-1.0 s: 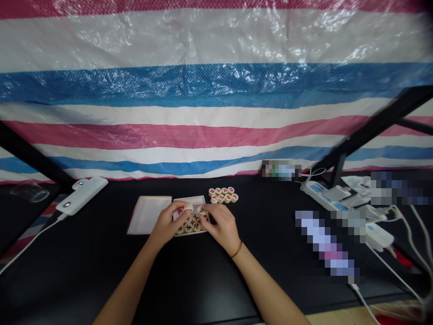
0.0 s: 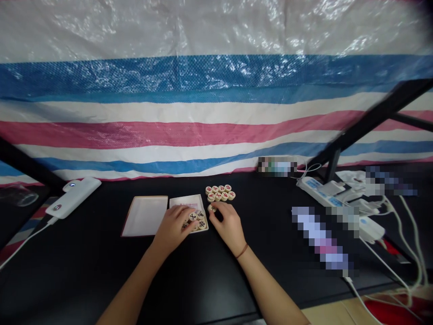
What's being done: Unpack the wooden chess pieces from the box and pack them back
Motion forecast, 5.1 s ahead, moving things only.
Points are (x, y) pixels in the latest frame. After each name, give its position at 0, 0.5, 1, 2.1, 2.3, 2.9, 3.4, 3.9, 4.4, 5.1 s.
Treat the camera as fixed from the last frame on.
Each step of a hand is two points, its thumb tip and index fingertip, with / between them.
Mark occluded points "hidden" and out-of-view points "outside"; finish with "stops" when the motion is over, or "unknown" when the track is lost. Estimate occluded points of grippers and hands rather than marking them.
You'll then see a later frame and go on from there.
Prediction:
round wooden chess piece: hidden hidden hidden (178, 203) (180, 205) (212, 212) (220, 207) stops
left hand: (195, 221)/(196, 211) (191, 218)/(194, 210) (181, 216)/(185, 214) (181, 207)/(178, 201) (183, 209)/(180, 200) (200, 225)/(201, 214) (192, 219)/(196, 212) (190, 218)/(194, 212) (192, 217)/(193, 216) (202, 219)/(202, 214)
right hand: (213, 211)/(209, 206) (214, 211)/(212, 207) (193, 231)/(202, 208) (225, 207)/(222, 200) (221, 210)/(221, 207) (212, 216)/(212, 213) (221, 212)/(221, 208) (221, 209)/(221, 206) (198, 235)/(198, 209) (205, 220)/(204, 214)

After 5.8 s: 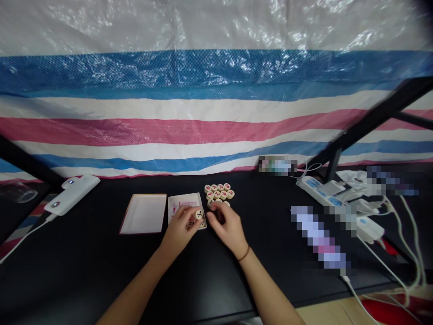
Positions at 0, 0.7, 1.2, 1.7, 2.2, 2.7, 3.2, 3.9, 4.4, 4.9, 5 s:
round wooden chess piece: (199, 215) (227, 203) stops
round wooden chess piece: (200, 213) (200, 213) (200, 213) (202, 214) (204, 214) (235, 203) (234, 204) hidden hidden hidden hidden
round wooden chess piece: hidden hidden hidden hidden hidden (191, 208) (205, 216) (233, 202) stops
left hand: (198, 219)/(200, 210) (196, 218)/(201, 209) (191, 215)/(196, 207) (198, 213)/(197, 214) (198, 218)/(200, 215) (189, 211)/(192, 204) (202, 221)/(205, 213) (193, 218)/(198, 215) (176, 213)/(181, 214) (175, 228)/(178, 224) (174, 227)/(177, 223)
right hand: (211, 213)/(211, 207) (228, 206)/(227, 198) (227, 204)/(228, 197) (200, 232)/(201, 208) (206, 220)/(204, 212) (235, 204)/(235, 199) (205, 218)/(204, 212) (234, 206)/(234, 204) (196, 227)/(197, 213) (199, 230)/(202, 220) (199, 232)/(202, 219)

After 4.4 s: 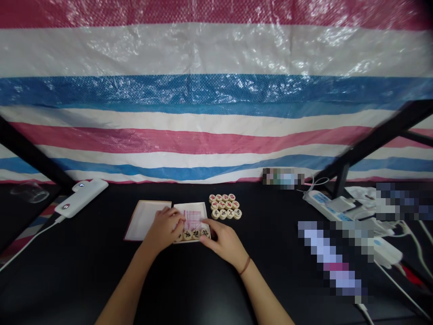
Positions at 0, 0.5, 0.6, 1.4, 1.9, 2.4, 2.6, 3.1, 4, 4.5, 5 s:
round wooden chess piece: (179, 237) (181, 233) (180, 233) (220, 227) hidden hidden hidden hidden hidden hidden hidden
round wooden chess piece: hidden hidden hidden (187, 214) (208, 232) (218, 224) stops
round wooden chess piece: (187, 235) (187, 235) (187, 235) (187, 235) (187, 235) (187, 235) (187, 235) (187, 235) (186, 234) (196, 225) (228, 221)
left hand: (180, 221)/(185, 222) (179, 237)/(182, 232) (178, 235)/(181, 231) (189, 218)/(189, 213) (203, 235)/(211, 226) (197, 234)/(196, 220) (198, 235)/(196, 223) (197, 240)/(192, 231) (187, 236)/(188, 234) (196, 226)/(196, 224) (195, 220)/(192, 216)
right hand: (200, 236)/(201, 222) (203, 240)/(206, 230) (203, 242)/(206, 228) (220, 230)/(221, 228) (204, 239)/(208, 231) (221, 227)/(219, 223) (219, 229)/(216, 220) (203, 243)/(206, 224) (203, 240)/(204, 229) (206, 238)/(208, 223) (228, 225)/(228, 221)

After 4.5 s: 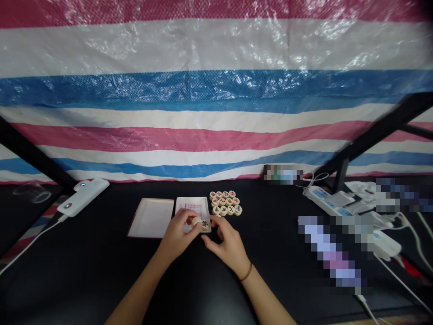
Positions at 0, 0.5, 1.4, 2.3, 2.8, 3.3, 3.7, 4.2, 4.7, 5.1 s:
round wooden chess piece: (197, 221) (228, 219) hidden hidden hidden hidden hidden hidden hidden hidden
round wooden chess piece: hidden (192, 215) (231, 216) (227, 217) stops
round wooden chess piece: (198, 226) (198, 226) (198, 226) (198, 226) (196, 227) (202, 224) (231, 217) (234, 219) stops
round wooden chess piece: hidden hidden hidden hidden hidden hidden (190, 213) (195, 215) (210, 230) (242, 216)
left hand: (197, 223)/(197, 221) (196, 217)/(193, 213) (201, 227)/(199, 215) (199, 231)/(201, 219) (198, 230)/(202, 223) (201, 225)/(203, 219) (196, 217)/(194, 213) (197, 221)/(197, 211) (208, 232)/(212, 225) (206, 230)/(209, 221)
right hand: (207, 235)/(209, 220) (228, 221)/(228, 218) (230, 218)/(230, 213) (227, 221)/(228, 219) (206, 235)/(204, 219) (203, 235)/(205, 221) (230, 219)/(228, 214) (234, 223)/(235, 223) (214, 234)/(215, 225) (240, 218)/(242, 211)

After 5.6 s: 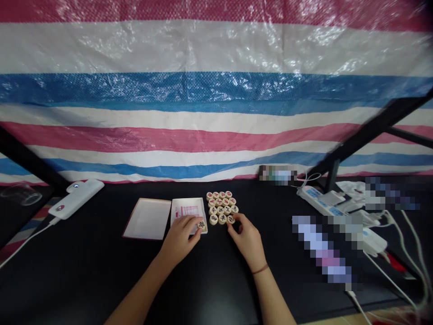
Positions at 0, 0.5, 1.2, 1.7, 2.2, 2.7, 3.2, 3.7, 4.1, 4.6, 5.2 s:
folded red-lined chessboard sheet: (188, 214) (188, 214) (188, 214) (188, 214) (188, 214) (188, 214) (188, 214) (188, 214) (188, 214) (188, 214) (198, 218)
round wooden chess piece: (201, 225) (201, 225) (206, 229) (236, 215) (240, 219) (240, 218) hidden hidden hidden hidden hidden
round wooden chess piece: hidden hidden hidden (196, 219) (196, 219) (222, 220) (239, 220) stops
left hand: (198, 228)/(204, 221) (196, 224)/(205, 213) (205, 230)/(211, 225) (196, 222)/(199, 215) (197, 221)/(199, 214) (203, 232)/(210, 219) (197, 234)/(200, 224) (197, 234)/(199, 227) (197, 234)/(199, 227) (198, 232)/(200, 229) (185, 220)/(190, 215)
right hand: (231, 222)/(232, 218) (223, 225)/(223, 216) (206, 235)/(204, 224) (237, 218)/(239, 210) (240, 218)/(240, 216) (221, 223)/(220, 216) (240, 222)/(240, 216) (239, 220)/(237, 214) (238, 221)/(237, 214) (239, 221)/(239, 214) (197, 228)/(192, 226)

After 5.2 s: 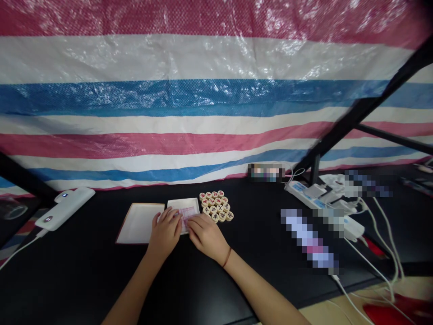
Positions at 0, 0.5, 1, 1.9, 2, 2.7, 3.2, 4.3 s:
folded red-lined chessboard sheet: (187, 217) (187, 222) (187, 223) (220, 244) (224, 244) (227, 243) (227, 243) (233, 240)
left hand: (178, 222)/(183, 217) (179, 223)/(182, 216) (181, 219)/(181, 216) (180, 216)/(186, 212) (181, 218)/(186, 214) (187, 223)/(187, 218) (190, 232)/(187, 218) (164, 209)/(172, 205)
right hand: (190, 229)/(185, 227) (189, 235)/(189, 241) (190, 234)/(190, 239) (228, 236)/(221, 237) (231, 237)/(224, 238) (227, 245)/(221, 237) (228, 243)/(222, 235) (191, 230)/(187, 233)

